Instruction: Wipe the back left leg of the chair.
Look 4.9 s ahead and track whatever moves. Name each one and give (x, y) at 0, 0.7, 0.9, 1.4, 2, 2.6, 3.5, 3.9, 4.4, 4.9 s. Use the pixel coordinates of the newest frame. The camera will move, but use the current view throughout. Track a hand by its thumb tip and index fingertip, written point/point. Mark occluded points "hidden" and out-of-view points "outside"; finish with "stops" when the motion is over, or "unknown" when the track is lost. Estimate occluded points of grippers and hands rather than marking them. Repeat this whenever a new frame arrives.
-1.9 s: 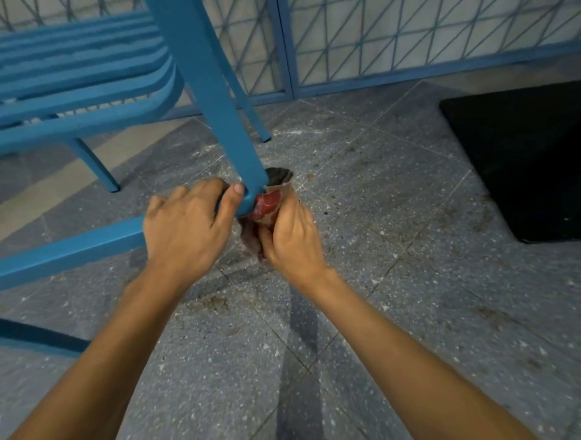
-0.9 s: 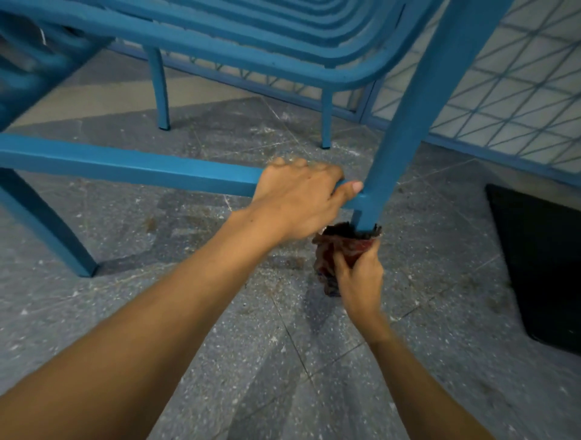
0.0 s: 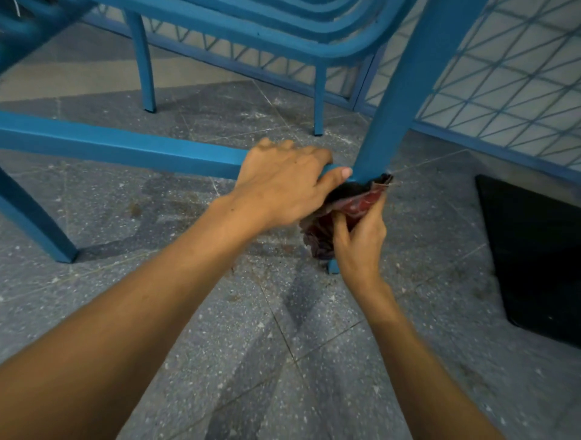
blue slatted armchair: (227, 14) (262, 16) (267, 14) (318, 40) (319, 42) (295, 26) (306, 32) (273, 22) (262, 37) (230, 23)
red patterned cloth: (343, 214) (339, 285) (326, 276) (324, 268) (318, 270) (330, 272) (350, 236) (365, 208) (345, 254) (321, 234)
left hand: (352, 166)/(326, 168) (380, 188)/(350, 174) (380, 190)/(353, 164) (375, 189)/(336, 165) (375, 189)/(332, 166) (380, 184)/(343, 163) (380, 184)/(341, 162) (382, 187)/(346, 165) (365, 180)/(350, 160) (349, 177)/(338, 162)
right hand: (339, 207)/(367, 178) (342, 282)/(340, 272) (339, 266)/(335, 254) (337, 272)/(343, 248) (335, 264)/(330, 261) (345, 270)/(342, 259) (345, 266)/(345, 229) (340, 245)/(361, 199) (319, 265)/(335, 248) (330, 250)/(330, 223)

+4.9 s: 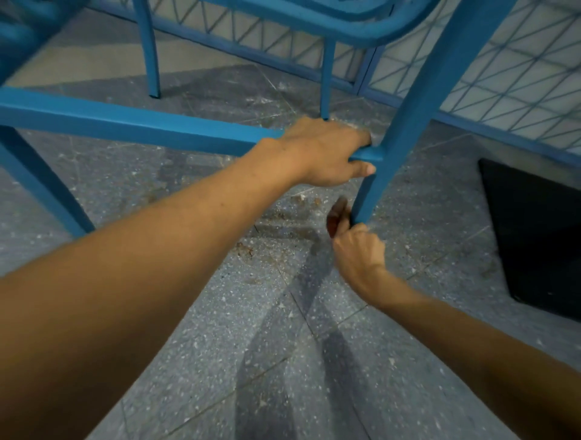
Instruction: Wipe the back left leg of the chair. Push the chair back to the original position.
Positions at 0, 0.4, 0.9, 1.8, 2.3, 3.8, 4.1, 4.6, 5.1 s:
blue slatted armchair: (263, 7) outside outside outside outside outside outside outside outside
red patterned cloth: (339, 218) (364, 267) (431, 115) (327, 44) outside outside (551, 31) (481, 109) (477, 118)
left hand: (376, 160)/(363, 146) (378, 162)/(359, 151) (317, 141)/(296, 145) (281, 70)/(254, 45) (230, 60)/(191, 77) outside outside outside unknown
right hand: (348, 232)/(348, 207) (361, 255)/(367, 252) (434, 97)/(397, 109) (344, 38)/(340, 2) outside outside/(563, 25) outside/(526, 12) (467, 55)/(466, 43) (467, 1)/(428, 48)

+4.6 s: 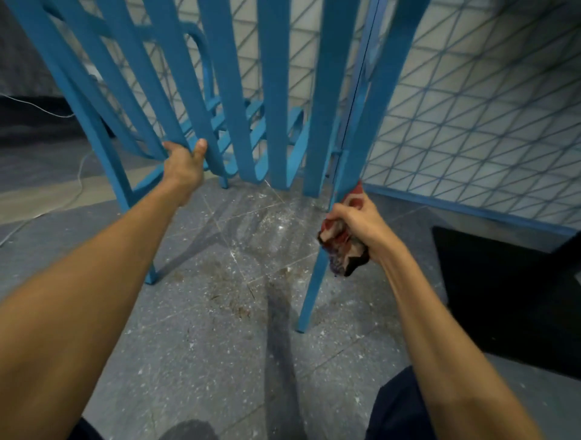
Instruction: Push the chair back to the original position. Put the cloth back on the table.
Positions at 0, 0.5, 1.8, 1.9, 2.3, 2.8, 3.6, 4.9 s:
blue slatted armchair: (250, 141) (231, 125) (263, 138) (268, 139) (281, 151) (305, 152) (337, 144) hidden
red patterned cloth: (342, 238) (350, 237) (304, 244) (304, 247) (288, 267) (307, 261) (350, 240) hidden
left hand: (200, 138)/(165, 141) (360, 179)/(272, 121) (272, 191)/(195, 117) (269, 192)/(193, 112) (232, 194)/(198, 143) (205, 175)/(208, 160) (259, 160)/(261, 143) unknown
right hand: (331, 217)/(331, 210) (330, 192)/(325, 202) (302, 233)/(303, 227) (303, 237)/(304, 231) (292, 253)/(282, 249) (317, 251)/(308, 248) (354, 234)/(345, 229) unknown

